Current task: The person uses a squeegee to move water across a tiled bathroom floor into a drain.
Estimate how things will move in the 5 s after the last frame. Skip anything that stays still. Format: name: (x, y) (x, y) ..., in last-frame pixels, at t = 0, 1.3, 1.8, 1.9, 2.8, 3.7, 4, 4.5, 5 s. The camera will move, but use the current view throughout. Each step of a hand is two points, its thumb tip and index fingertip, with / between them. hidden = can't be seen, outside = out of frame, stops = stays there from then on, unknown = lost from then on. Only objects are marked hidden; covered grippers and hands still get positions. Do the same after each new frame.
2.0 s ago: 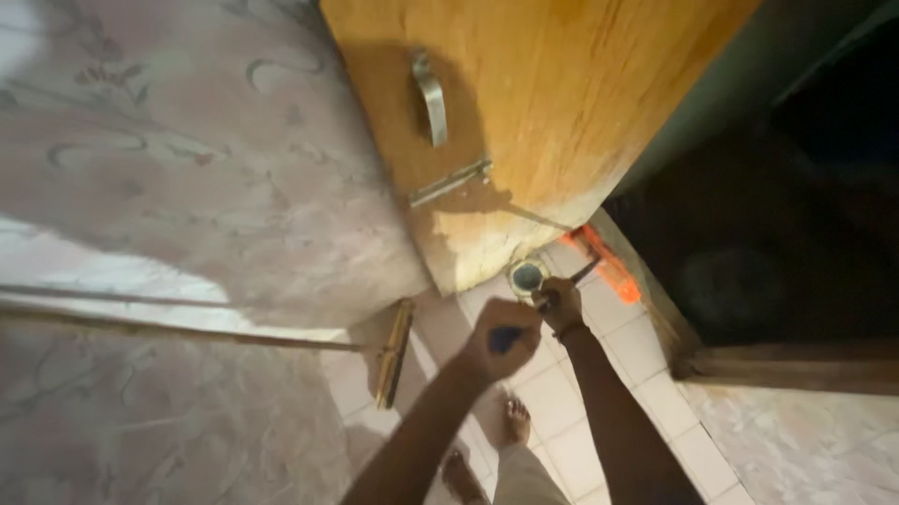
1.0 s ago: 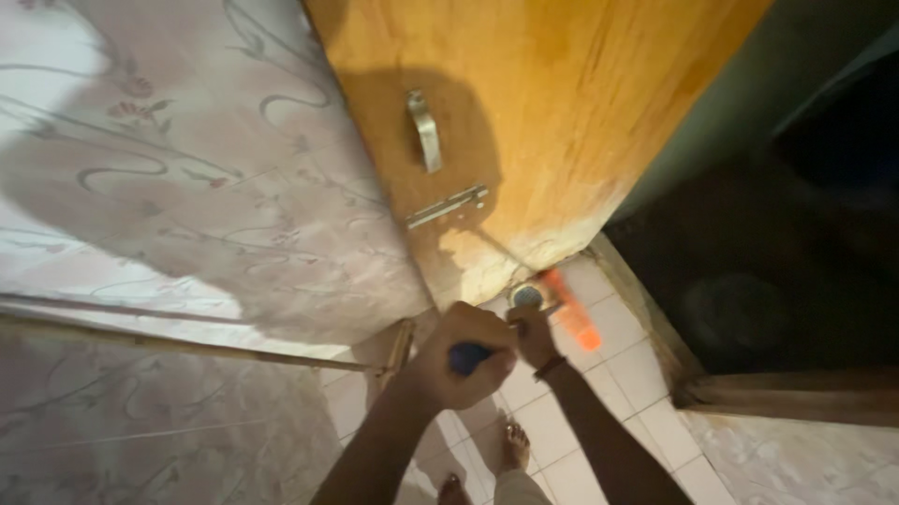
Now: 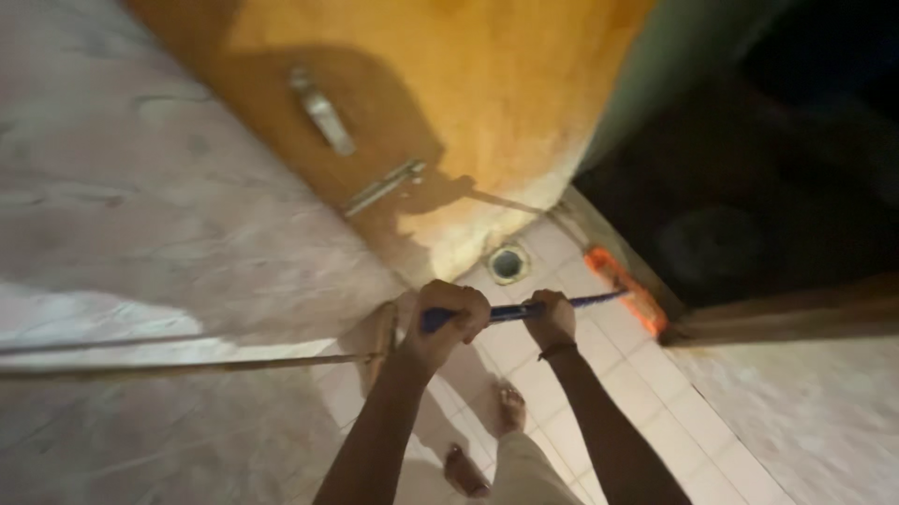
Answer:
orange floor squeegee with blue handle: (622, 292) (539, 310) (607, 318) (625, 314) (531, 318) (542, 354) outside outside outside
left hand: (473, 321)/(463, 332) (396, 374)/(398, 386) (459, 345)/(460, 352) (483, 353)/(483, 361) (366, 310)/(363, 309) (345, 259)/(347, 273) (511, 350)/(501, 363) outside (715, 495)/(681, 499)
right hand: (525, 298)/(531, 307) (459, 329)/(472, 331) (510, 329)/(521, 330) (527, 331)/(538, 335) (462, 308)/(470, 311) (451, 301)/(457, 313) (553, 416)/(554, 424) outside outside

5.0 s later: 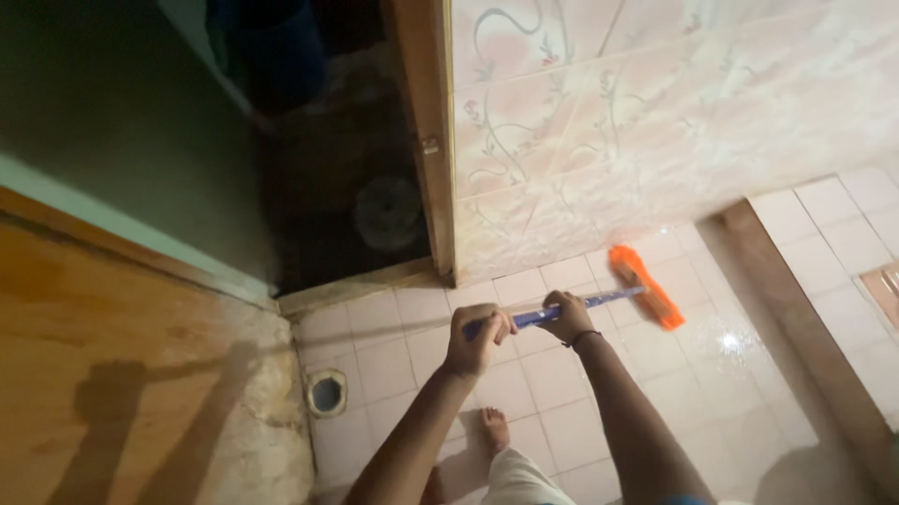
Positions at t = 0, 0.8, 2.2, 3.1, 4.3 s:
orange floor squeegee with blue handle: (643, 289) (603, 287) outside outside outside
left hand: (496, 315)/(497, 340) (566, 235)/(539, 278) (858, 141)/(816, 177) (770, 185)/(733, 217) (854, 367)/(816, 370)
right hand: (536, 322)/(544, 309) (538, 271)/(537, 275) (758, 223)/(762, 222) (708, 303)/(722, 308) (775, 372)/(786, 376)

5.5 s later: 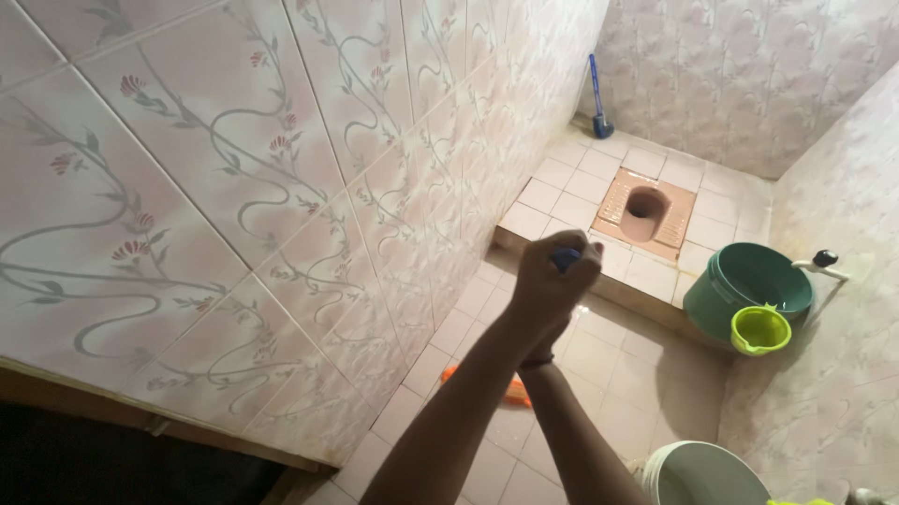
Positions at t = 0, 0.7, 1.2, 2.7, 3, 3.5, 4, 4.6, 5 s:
orange floor squeegee with blue handle: (511, 391) (497, 350) (509, 262) (587, 398) (550, 341) (564, 358) (599, 433) (617, 287) (562, 245)
left hand: (597, 254)/(592, 272) (535, 226)/(529, 242) (561, 306)/(549, 313) (622, 335)/(615, 341) (618, 383)/(618, 381) (699, 336)/(699, 333) (721, 317)/(703, 336) (684, 329)/(683, 327) (678, 259)/(669, 259)
right hand: (554, 290)/(554, 266) (480, 306)/(483, 305) (516, 301)/(520, 291) (542, 359)/(552, 343) (560, 359)/(556, 355) (614, 350)/(611, 338) (615, 354)/(613, 370) (630, 302)/(620, 309) (608, 269)/(607, 276)

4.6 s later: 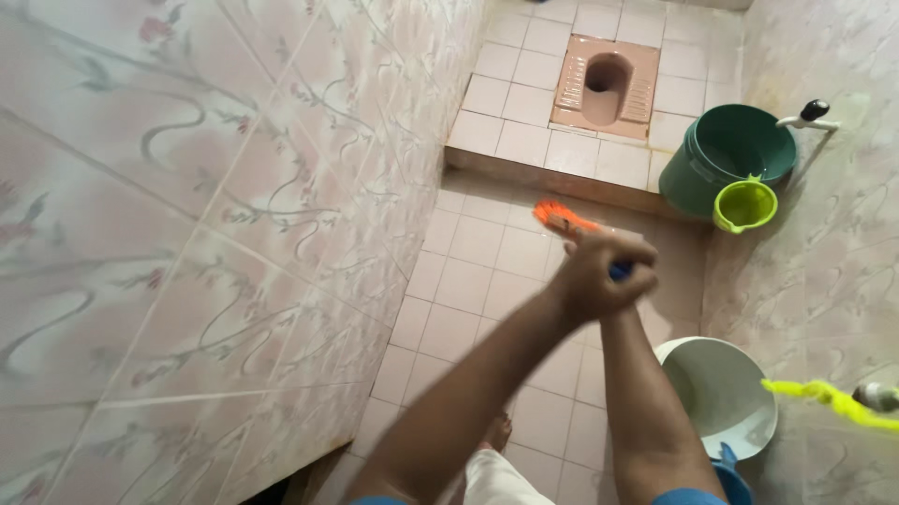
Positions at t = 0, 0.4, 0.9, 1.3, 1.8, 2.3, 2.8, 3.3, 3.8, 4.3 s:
orange floor squeegee with blue handle: (567, 224) (496, 185) (563, 194) (706, 207) (701, 294) (732, 221) (620, 202) (500, 178) (543, 293) (537, 205)
left hand: (648, 280)/(646, 273) (633, 192)/(622, 191) (713, 180)/(691, 190) (823, 254)/(802, 256) outside/(888, 205) (820, 276)/(812, 279) (748, 186)/(731, 196) (618, 110)/(599, 132) (732, 41)/(710, 70) (685, 170)/(678, 171)
right hand: (586, 231)/(576, 239) (557, 194)/(557, 202) (591, 189)/(592, 195) (717, 225)/(714, 229) (725, 237)/(723, 241) (729, 252)/(725, 257) (641, 202)/(649, 206) (517, 153)/(521, 159) (564, 198)/(568, 210) (583, 187)/(576, 180)

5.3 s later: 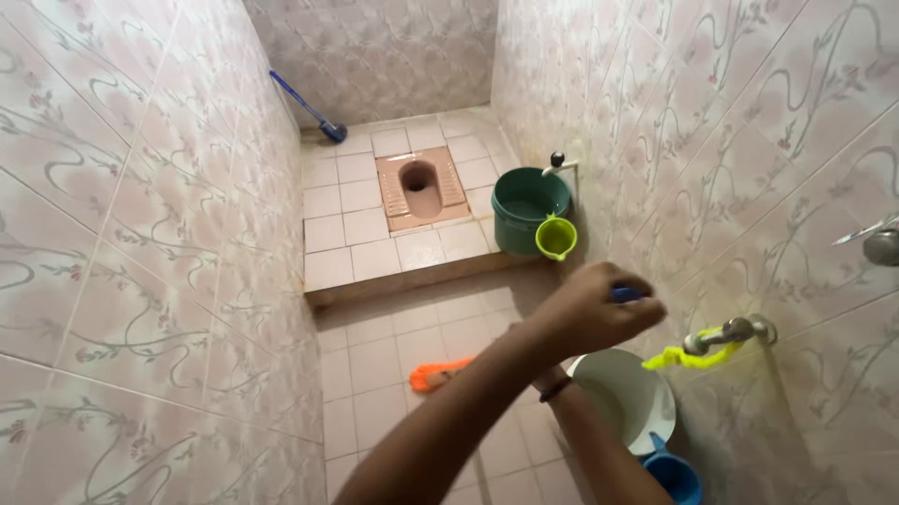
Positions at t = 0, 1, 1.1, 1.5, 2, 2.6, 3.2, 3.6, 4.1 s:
orange floor squeegee with blue handle: (447, 376) (299, 329) (285, 329) (300, 303) (249, 297) (305, 265) (411, 298) (515, 272) (512, 338)
left hand: (663, 310)/(651, 310) (365, 319)/(351, 334) (339, 325)/(334, 330) (190, 297)/(197, 309) (231, 260)/(247, 285) (224, 247)/(238, 271) (271, 213)/(283, 244) (470, 266)/(479, 280) (557, 178)/(547, 218)
right hand: (503, 321)/(516, 329) (350, 342)/(357, 341) (326, 343)/(325, 337) (257, 320)/(262, 312) (252, 312)/(269, 309) (277, 285)/(281, 287) (337, 272)/(341, 276) (486, 286)/(486, 281) (520, 269)/(513, 270)

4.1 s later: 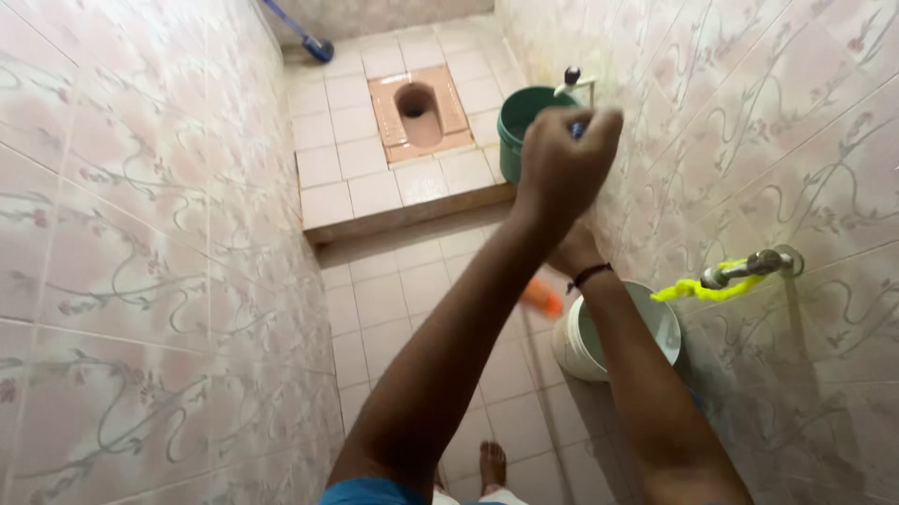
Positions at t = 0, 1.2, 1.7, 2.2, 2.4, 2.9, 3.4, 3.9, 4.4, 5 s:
orange floor squeegee with blue handle: (538, 295) (507, 365) (514, 232) (566, 376) (578, 401) (553, 314) (578, 283) (520, 258) (418, 297) (462, 333)
left hand: (607, 115)/(592, 164) (684, 46)/(663, 90) (729, 123)/(707, 153) (728, 88)/(707, 124) (731, 102)/(705, 135) (766, 96)/(745, 131) (735, 134)/(724, 151) (781, 152)/(761, 164) (620, 123)/(594, 159) (522, 76)/(521, 114)
right hand: (542, 217)/(532, 218) (537, 225)/(534, 234) (563, 191)/(556, 204) (596, 265)/(596, 288) (598, 272)/(598, 294) (585, 221)/(577, 244) (587, 202)/(579, 222) (595, 205)/(586, 222) (480, 230)/(481, 245) (452, 217)/(457, 227)

